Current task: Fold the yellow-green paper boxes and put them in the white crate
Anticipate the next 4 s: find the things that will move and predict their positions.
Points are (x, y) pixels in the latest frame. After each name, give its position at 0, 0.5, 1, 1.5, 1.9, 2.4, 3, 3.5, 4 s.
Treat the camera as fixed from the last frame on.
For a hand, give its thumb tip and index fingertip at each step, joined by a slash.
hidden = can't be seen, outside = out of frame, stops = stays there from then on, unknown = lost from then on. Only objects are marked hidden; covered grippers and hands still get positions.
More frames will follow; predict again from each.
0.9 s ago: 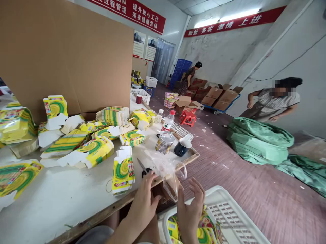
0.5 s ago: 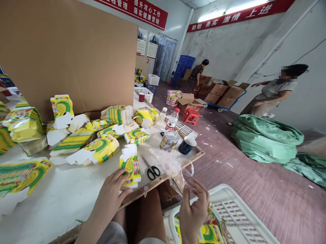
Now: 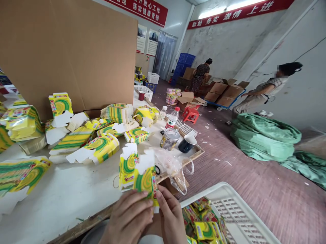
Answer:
yellow-green paper box: (145, 182) (143, 205) (149, 203) (166, 227) (161, 225) (161, 228) hidden hidden hidden
yellow-green paper box: (128, 166) (128, 166) (128, 166) (128, 166) (128, 166) (128, 166) (130, 170) (140, 176) (137, 200)
left hand: (143, 219)/(154, 213) (137, 202)/(151, 194) (144, 202)/(138, 181) (157, 236)/(158, 194) (157, 220)/(160, 199) (160, 218)/(160, 196) (133, 188)/(136, 178) (131, 188)/(131, 174) (131, 202)/(146, 188)
right hand: (158, 191)/(153, 185) (150, 205)/(148, 202) (155, 207)/(158, 200) (171, 214)/(167, 223) (165, 212)/(165, 199) (166, 203)/(161, 195) (167, 203)/(163, 199) (146, 182)/(149, 180) (148, 197)/(145, 197)

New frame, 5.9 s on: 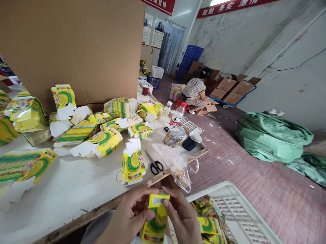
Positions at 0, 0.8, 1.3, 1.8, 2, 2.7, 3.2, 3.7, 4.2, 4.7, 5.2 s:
yellow-green paper box: (133, 163) (134, 162) (143, 199) (143, 200) (148, 198) (154, 217) (151, 213) (152, 214) (153, 217) (199, 227) hidden
yellow-green paper box: hidden hidden (130, 161) (130, 161) (130, 161) (130, 161) (130, 161) (130, 161) (130, 161) (130, 161) (154, 178)
left hand: (156, 211)/(159, 193) (135, 187)/(144, 180) (136, 195)/(150, 182) (146, 192)/(152, 190) (147, 191)/(145, 179) (151, 210)/(154, 188) (149, 204)/(154, 186) (149, 204)/(155, 186) (152, 205)/(156, 188) (135, 183)/(139, 167) (147, 212)/(161, 204)
right hand: (165, 200)/(161, 191) (157, 185)/(152, 185) (154, 198)/(152, 194) (151, 203)/(150, 198) (153, 199)/(154, 201) (163, 200)/(158, 201) (159, 201)/(158, 187) (154, 200)/(157, 187) (162, 196)/(158, 188) (194, 206)/(193, 202) (159, 190)/(155, 185)

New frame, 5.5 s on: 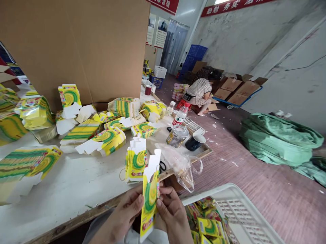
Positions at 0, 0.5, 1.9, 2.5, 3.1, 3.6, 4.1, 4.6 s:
yellow-green paper box: (150, 195) (150, 198) (159, 219) (155, 208) (157, 213) (205, 222) hidden hidden
yellow-green paper box: (137, 161) (137, 161) (137, 161) (137, 161) (137, 161) (138, 161) (143, 166) (138, 187)
left hand: (144, 194)/(157, 183) (150, 206)/(157, 179) (153, 216)/(155, 182) (150, 205)/(156, 183) (154, 205)/(158, 188) (136, 178)/(140, 168) (142, 188)/(146, 176) (130, 185)/(144, 175)
right hand: (158, 197)/(157, 192) (155, 200)/(152, 190) (171, 201)/(165, 198) (161, 198)/(160, 186) (164, 195)/(161, 190) (192, 201)/(190, 203) (150, 175)/(150, 176) (148, 189)/(148, 187)

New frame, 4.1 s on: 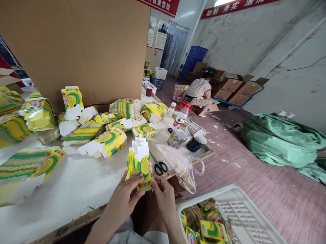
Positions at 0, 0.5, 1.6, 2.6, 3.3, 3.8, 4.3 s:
yellow-green paper box: (144, 167) (139, 188) (154, 209) (153, 206) (195, 220) hidden hidden
yellow-green paper box: hidden hidden (137, 160) (137, 160) (137, 160) (146, 170) (143, 189)
left hand: (143, 190)/(148, 177) (132, 186)/(145, 177) (153, 211)/(152, 187) (154, 204)/(155, 182) (148, 190)/(148, 170) (145, 190)/(149, 177) (139, 187)/(149, 179)
right hand: (151, 177)/(151, 178) (150, 191)/(149, 189) (162, 196)/(156, 192) (157, 195)/(159, 183) (194, 201)/(197, 204) (153, 177)/(155, 173) (151, 195)/(149, 187)

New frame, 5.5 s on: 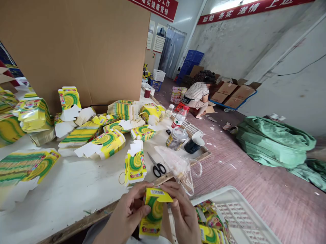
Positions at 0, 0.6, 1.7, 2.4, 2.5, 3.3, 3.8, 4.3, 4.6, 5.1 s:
yellow-green paper box: (135, 163) (135, 163) (149, 173) (147, 191) (148, 192) (161, 217) (155, 213) (191, 227) hidden hidden
yellow-green paper box: hidden hidden hidden hidden hidden (138, 164) (138, 164) (138, 164) (137, 164) (147, 194)
left hand: (151, 205)/(153, 186) (151, 205)/(152, 185) (138, 187)/(139, 172) (143, 187)/(150, 181) (144, 187)/(145, 178) (154, 214)/(156, 186) (154, 207)/(157, 185) (148, 196)/(152, 177) (135, 183)/(143, 175) (140, 191)/(145, 174)
right hand: (169, 198)/(161, 189) (156, 198)/(158, 185) (153, 179)/(155, 173) (151, 198)/(150, 193) (152, 196)/(151, 197) (172, 198)/(168, 188) (159, 199)/(160, 188) (186, 204)/(186, 205) (173, 194)/(170, 195) (158, 196)/(156, 189)

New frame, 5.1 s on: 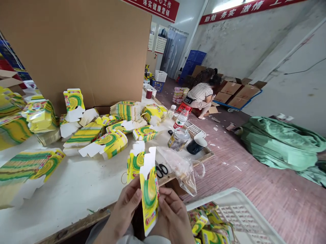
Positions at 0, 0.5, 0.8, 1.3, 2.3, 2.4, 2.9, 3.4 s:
yellow-green paper box: (149, 193) (155, 201) (151, 202) (147, 201) (159, 217) (157, 212) (156, 214) (172, 222)
left hand: (142, 190)/(147, 174) (145, 200)/(158, 192) (146, 207)/(157, 190) (146, 190)/(152, 190) (157, 212)/(160, 189) (155, 206)/(158, 188) (155, 207)/(159, 186) (170, 221)/(171, 196)
right hand: (160, 196)/(158, 190) (159, 202)/(150, 196) (157, 203)/(151, 198) (153, 207)/(149, 204) (179, 201)/(169, 191) (174, 203)/(166, 192) (157, 203)/(160, 189) (179, 204)/(176, 201)

